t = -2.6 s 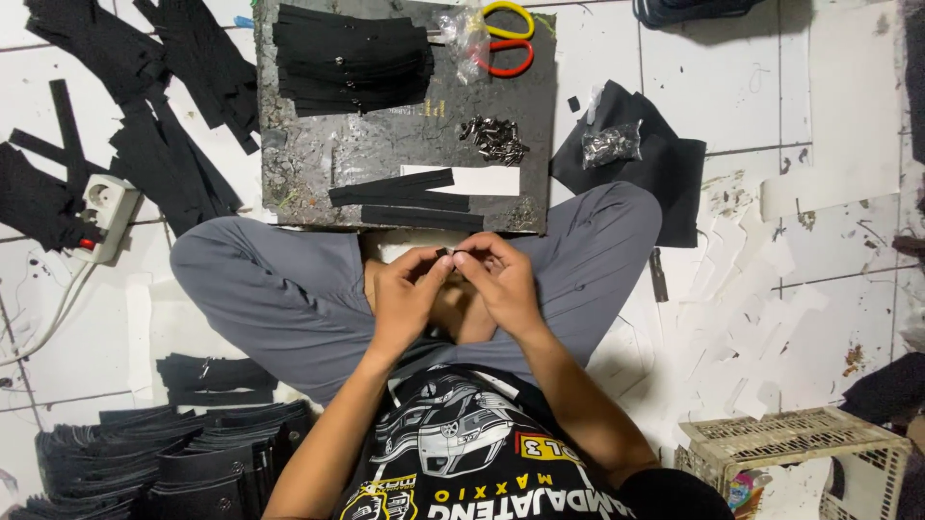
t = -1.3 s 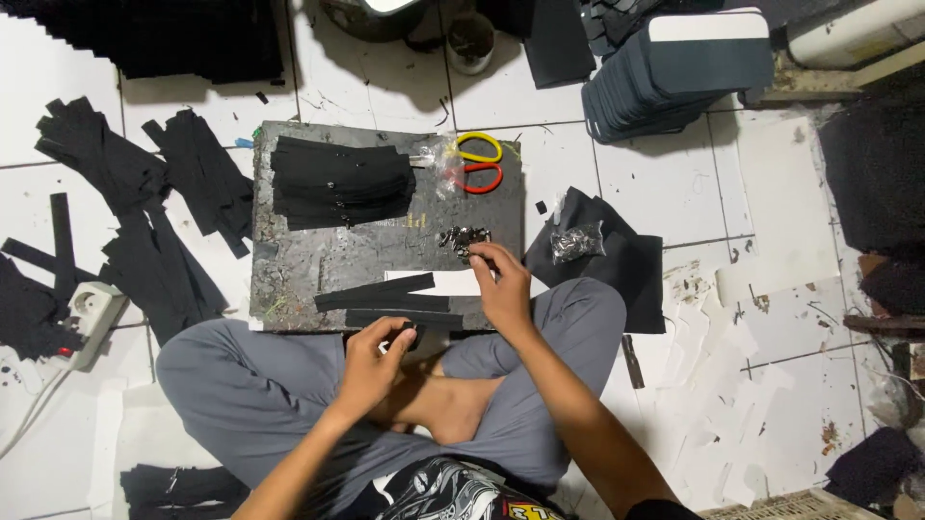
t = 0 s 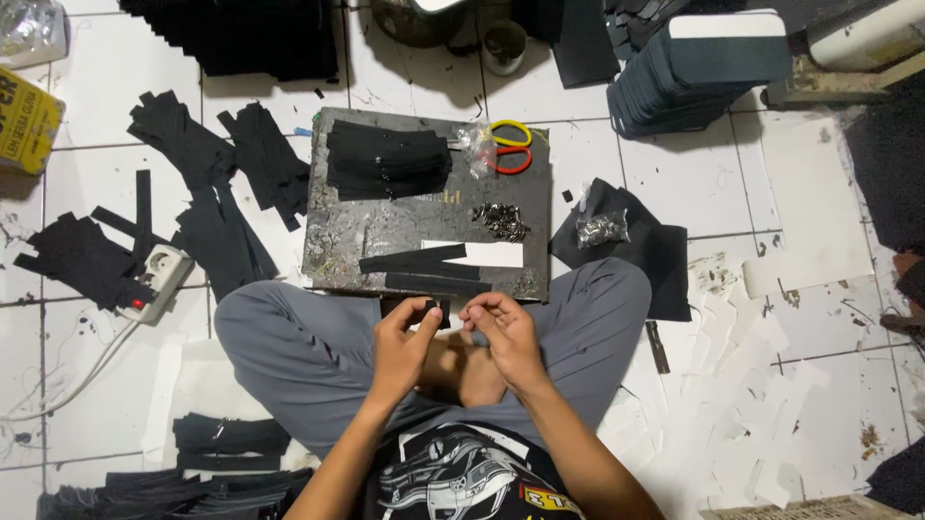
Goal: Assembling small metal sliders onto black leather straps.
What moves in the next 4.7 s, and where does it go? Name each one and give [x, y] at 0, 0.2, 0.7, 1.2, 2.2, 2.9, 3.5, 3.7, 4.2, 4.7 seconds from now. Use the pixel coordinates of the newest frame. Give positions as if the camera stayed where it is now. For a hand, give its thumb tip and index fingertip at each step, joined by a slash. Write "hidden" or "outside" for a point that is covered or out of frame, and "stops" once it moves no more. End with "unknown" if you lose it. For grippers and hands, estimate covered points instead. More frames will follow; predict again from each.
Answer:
small metal slider: [468, 309] [464, 311] [454, 314] [453, 314] [448, 316] [449, 309] [444, 313] [450, 308] hidden hidden
left hand: [437, 312]/[441, 308] [437, 320]/[439, 315] [444, 323]/[443, 323] [443, 320]/[443, 321] [442, 320]/[442, 319] [436, 313]/[435, 316] [441, 317]/[440, 319] [444, 320]/[444, 316] [448, 314]/[448, 307] [457, 313]/[459, 309]
right hand: [473, 309]/[469, 303] [470, 308]/[468, 303] [463, 316]/[462, 307] [462, 317]/[460, 309] [454, 320]/[450, 310] [453, 315]/[450, 309] [452, 317]/[445, 312] [452, 313]/[449, 301] [463, 304]/[461, 294] [458, 304]/[455, 302]

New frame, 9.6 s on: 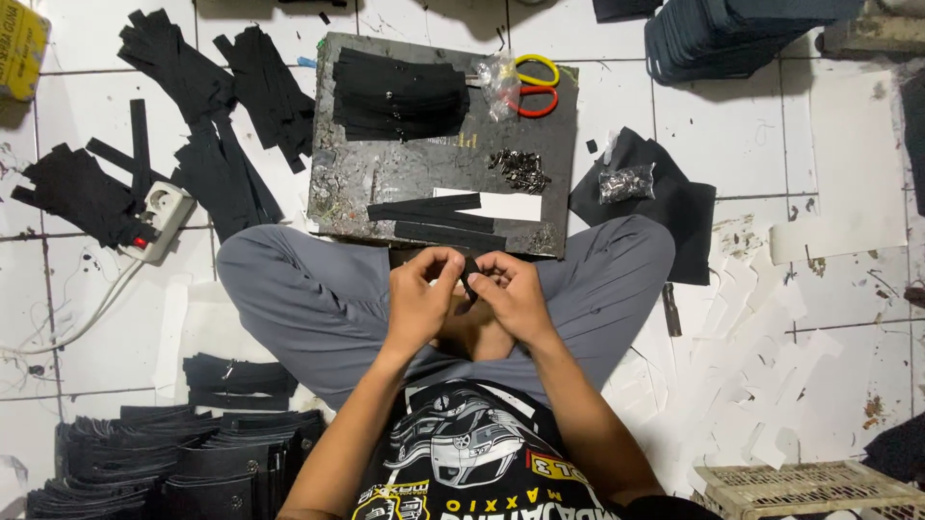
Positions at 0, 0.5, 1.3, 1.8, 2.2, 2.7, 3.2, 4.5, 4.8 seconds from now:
black strap: [468, 274] [464, 275] [448, 267] [445, 269] [450, 250] [426, 99] [424, 105] hidden hidden
black strap: [423, 205] [423, 205] [423, 205] [423, 205] [423, 205] [423, 205] [423, 205] [429, 200] [477, 187]
left hand: [461, 264]/[464, 264] [438, 259]/[439, 254] [433, 256]/[433, 254] [405, 252]/[407, 253] [398, 246]/[394, 243] [366, 109]/[336, 85] [422, 148]/[415, 101] [441, 253]/[443, 221] [460, 240]/[465, 231]
right hand: [471, 280]/[473, 275] [471, 275]/[466, 267] [462, 279]/[456, 272] [467, 279]/[455, 271] [507, 260]/[501, 240] [490, 101]/[502, 65] [435, 156]/[435, 112] [476, 194]/[479, 188] [497, 215]/[495, 213]

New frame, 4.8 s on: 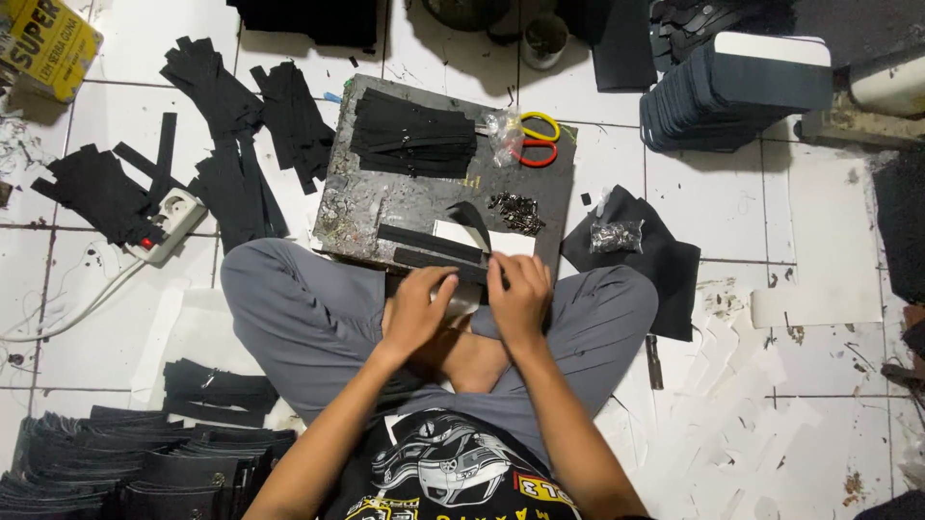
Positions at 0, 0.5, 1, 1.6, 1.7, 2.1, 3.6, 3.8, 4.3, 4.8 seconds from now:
black strap: [474, 224] [460, 274] [486, 281] [487, 285] [488, 292] [485, 299] [518, 359] [522, 358] [555, 330] [533, 276]
left hand: [455, 279]/[461, 271] [453, 264]/[464, 262] [469, 308]/[477, 299] [468, 296]/[468, 296] [466, 302]/[464, 303] [467, 309]/[463, 312] [479, 312]/[482, 309] [493, 329]/[492, 321] [498, 310]/[496, 309] [487, 286]/[492, 284]
right hand: [492, 258]/[490, 256] [461, 328]/[464, 321] [479, 287]/[483, 280] [475, 300]/[475, 289] [471, 309]/[472, 298] [470, 317]/[469, 308] [497, 316]/[497, 308] [498, 319]/[498, 313] [507, 309]/[507, 300] [502, 285]/[501, 279]

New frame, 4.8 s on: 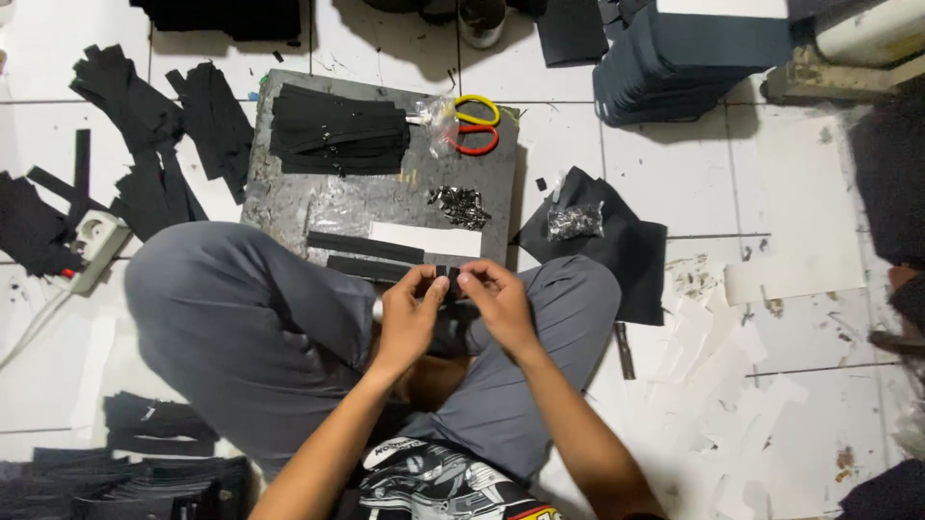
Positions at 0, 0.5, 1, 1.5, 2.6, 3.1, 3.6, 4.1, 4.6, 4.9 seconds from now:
black strap: [448, 282] [421, 265] [425, 257] [425, 261] [414, 311] [430, 306] [426, 311] [427, 312] [432, 307] [434, 304]
small metal slider: hidden hidden [465, 219] [455, 258] [447, 292] [450, 302] [446, 307] [443, 310] [444, 303] [443, 301]
left hand: [442, 281]/[448, 279] [413, 260]/[415, 262] [423, 248]/[423, 247] [416, 253]/[420, 256] [413, 305]/[419, 304] [428, 309]/[428, 310] [433, 312]/[430, 313] [431, 321]/[431, 313] [430, 309]/[432, 309] [432, 303]/[434, 302]
right hand: [461, 278]/[461, 271] [464, 233]/[466, 225] [472, 225]/[468, 220] [465, 250]/[470, 240] [453, 293]/[453, 283] [458, 306]/[456, 296] [453, 311]/[452, 302] [452, 317]/[450, 308] [448, 309]/[446, 298] [446, 303]/[444, 295]

